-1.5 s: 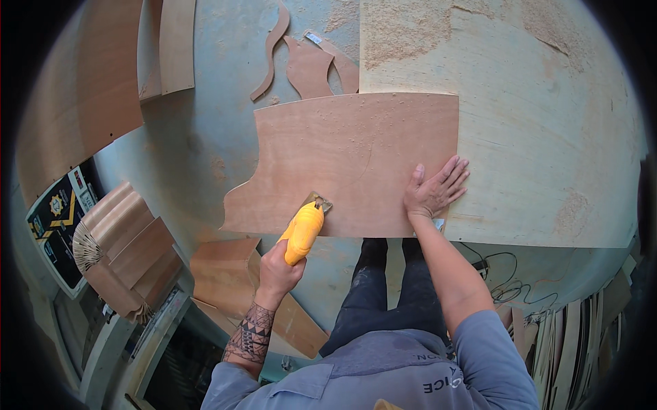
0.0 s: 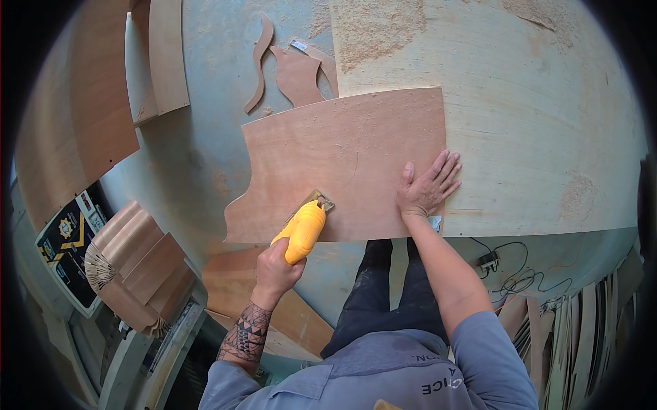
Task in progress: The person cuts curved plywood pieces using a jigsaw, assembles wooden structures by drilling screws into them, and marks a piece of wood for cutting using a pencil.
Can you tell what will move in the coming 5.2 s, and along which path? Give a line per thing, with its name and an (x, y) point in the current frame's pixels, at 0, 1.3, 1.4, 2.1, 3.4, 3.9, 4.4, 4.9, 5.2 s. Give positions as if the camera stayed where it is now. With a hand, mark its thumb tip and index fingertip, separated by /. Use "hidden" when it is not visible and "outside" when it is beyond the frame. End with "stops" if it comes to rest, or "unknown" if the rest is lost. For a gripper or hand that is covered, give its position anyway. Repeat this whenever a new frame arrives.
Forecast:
yellow jigsaw: (305, 228) (315, 213) (314, 214) (321, 244) (310, 249) (312, 246) (313, 244) (316, 242) (318, 241)
plywood panel with white label: hidden (345, 147) (343, 145) (339, 181) (327, 191) (330, 188) stops
left hand: (300, 253)/(296, 243) (321, 234)/(313, 220) (320, 234)/(312, 221) (330, 263)/(321, 254) (315, 270)/(305, 265) (316, 270)/(306, 265) (317, 268)/(307, 260) (319, 264)/(311, 258) (322, 262)/(314, 257)

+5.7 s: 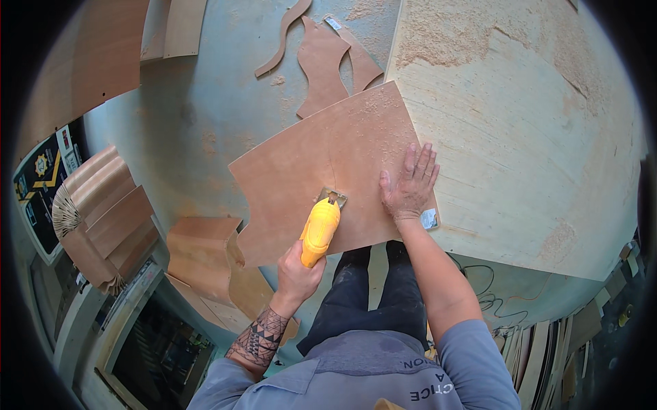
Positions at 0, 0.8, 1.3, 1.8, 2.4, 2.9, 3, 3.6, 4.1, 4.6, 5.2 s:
yellow jigsaw: (320, 228) (328, 223) (329, 221) (331, 220) (334, 216) (335, 213) (335, 212) (335, 206) (336, 202) (334, 194) (327, 187)
plywood panel with white label: (344, 174) (346, 175) (347, 176) (351, 174) (354, 174) (357, 174) (357, 174) (361, 174) stops
left hand: (323, 253)/(314, 245) (337, 248)/(325, 245) (338, 244)/(326, 243) (341, 243)/(330, 240) (349, 241)/(336, 237) (350, 239)/(337, 234) unknown
right hand: (384, 171)/(414, 143) (385, 176)/(418, 146) (383, 175)/(417, 147) (385, 177)/(419, 149) (388, 179)/(422, 150) (389, 180)/(423, 152) stops

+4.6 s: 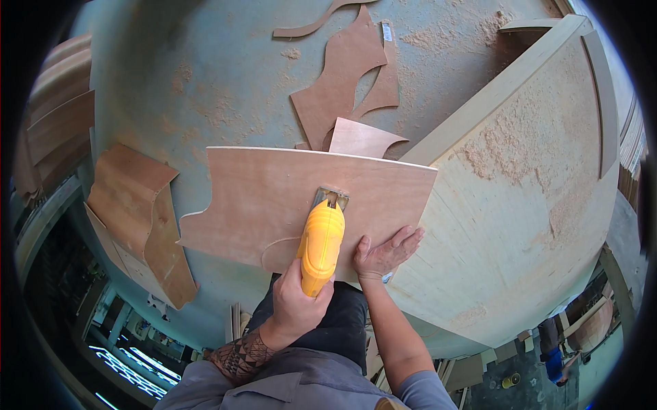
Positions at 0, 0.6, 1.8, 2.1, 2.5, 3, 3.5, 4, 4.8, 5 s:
yellow jigsaw: (322, 242) (320, 235) (324, 216) (326, 211) (328, 206) (337, 202) (343, 199) (352, 197) (367, 195) (369, 194)
left hand: (328, 276)/(319, 261) (322, 271)/(312, 256) (315, 254)/(308, 241) (314, 248)/(310, 233) (312, 244)/(309, 227) (317, 237)/(317, 219) (326, 237)/(325, 216) (333, 233)/(334, 216) (344, 227)/(349, 212) (344, 225)/(351, 209)
right hand: (367, 235)/(412, 227) (363, 234)/(407, 226) (356, 232)/(400, 223) (354, 232)/(399, 223) unknown

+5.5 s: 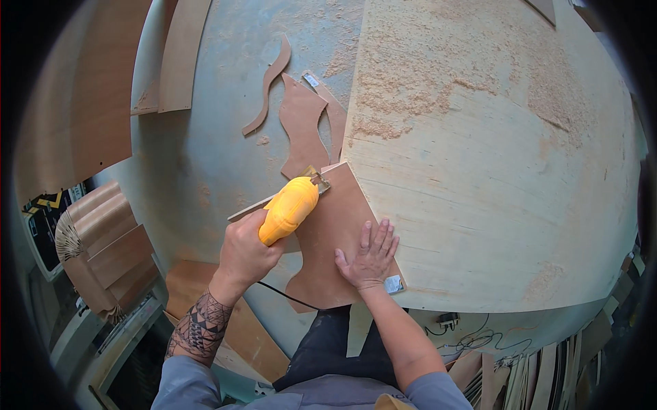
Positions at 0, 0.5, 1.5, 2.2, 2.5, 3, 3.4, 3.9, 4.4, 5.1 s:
yellow jigsaw: (291, 207) (293, 201) (275, 237) (278, 236) (279, 235) (282, 233) (285, 231) (290, 226) (293, 223) (306, 211)
plywood panel with white label: (342, 238) (338, 239) (329, 261) stops
left hand: (282, 234)/(277, 219) (281, 227)/(277, 215) (267, 260)/(267, 243) (267, 262)/(266, 252) (266, 259)/(265, 250) (271, 258)/(269, 247) (275, 256)/(272, 245) (277, 253)/(277, 242) (282, 248)/(281, 236) (301, 218)/(298, 203)
right hand: (340, 251)/(369, 222) (337, 248)/(367, 220) (330, 267)/(350, 238) (329, 273)/(348, 245) (327, 275)/(346, 246) (327, 275)/(346, 246) (327, 276)/(346, 247) (326, 275)/(345, 246) (325, 275)/(344, 246) (327, 270)/(347, 240)

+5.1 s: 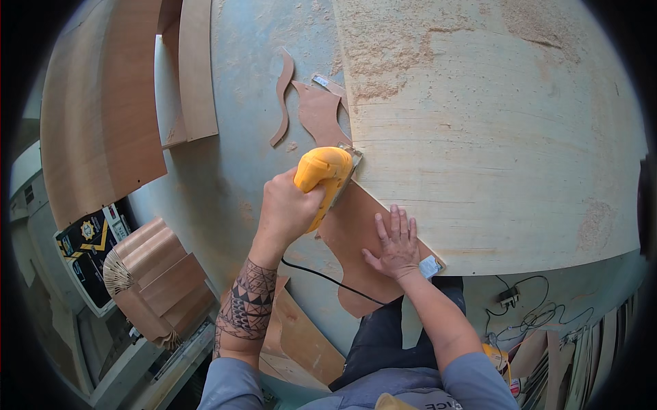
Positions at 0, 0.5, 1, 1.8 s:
yellow jigsaw: (324, 179) (252, 258) (282, 324) (436, 220)
plywood panel with white label: (366, 245) (373, 237) (375, 238) (587, 269)
left hand: (320, 186)/(316, 175) (254, 269)/(250, 263) (268, 327)/(269, 322) (432, 225)/(431, 214)
right hand: (367, 251)/(380, 214) (384, 242)/(424, 217) (402, 230)/(422, 234) (594, 318)/(587, 289)

